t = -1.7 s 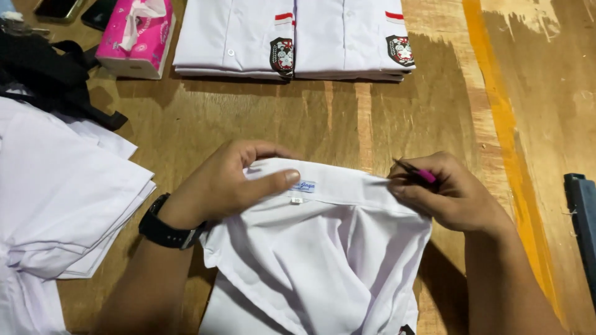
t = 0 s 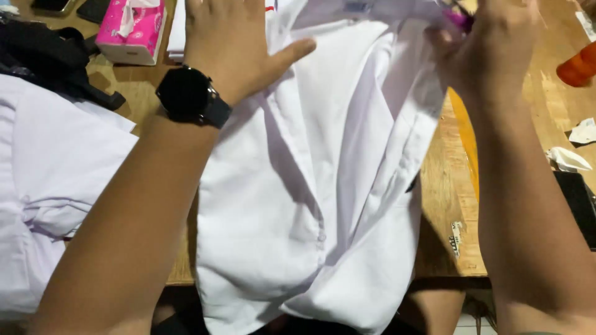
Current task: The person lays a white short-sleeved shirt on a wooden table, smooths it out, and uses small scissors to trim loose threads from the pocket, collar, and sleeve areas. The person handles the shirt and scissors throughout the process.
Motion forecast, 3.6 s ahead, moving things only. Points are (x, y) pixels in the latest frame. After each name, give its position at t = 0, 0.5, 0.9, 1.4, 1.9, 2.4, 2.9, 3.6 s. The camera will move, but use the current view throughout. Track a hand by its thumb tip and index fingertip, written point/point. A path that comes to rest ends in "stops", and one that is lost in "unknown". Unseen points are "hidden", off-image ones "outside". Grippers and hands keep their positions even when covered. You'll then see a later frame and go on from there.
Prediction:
white short-sleeved shirt: (321, 158) (309, 182) (312, 186) (318, 186) (313, 184) (315, 184) (314, 186) (320, 198)
small pink thread scissors: (456, 17) (331, 203) (316, 173) (336, 109) (317, 74) (324, 92) (340, 291) (380, 306)
left hand: (308, 58)/outside (309, 247)/(285, 192) (306, 228)/(278, 163) (310, 226)/(276, 155) (254, 88)/(243, 75) (235, 79)/(219, 83) (307, 234)/(300, 180) outside
right hand: (428, 31)/(480, 27) (319, 208)/(336, 215) (314, 178)/(304, 165) (329, 121)/(326, 108) (297, 84)/(319, 83) (326, 97)/(326, 94) (338, 284)/(323, 270) (358, 298)/(357, 287)

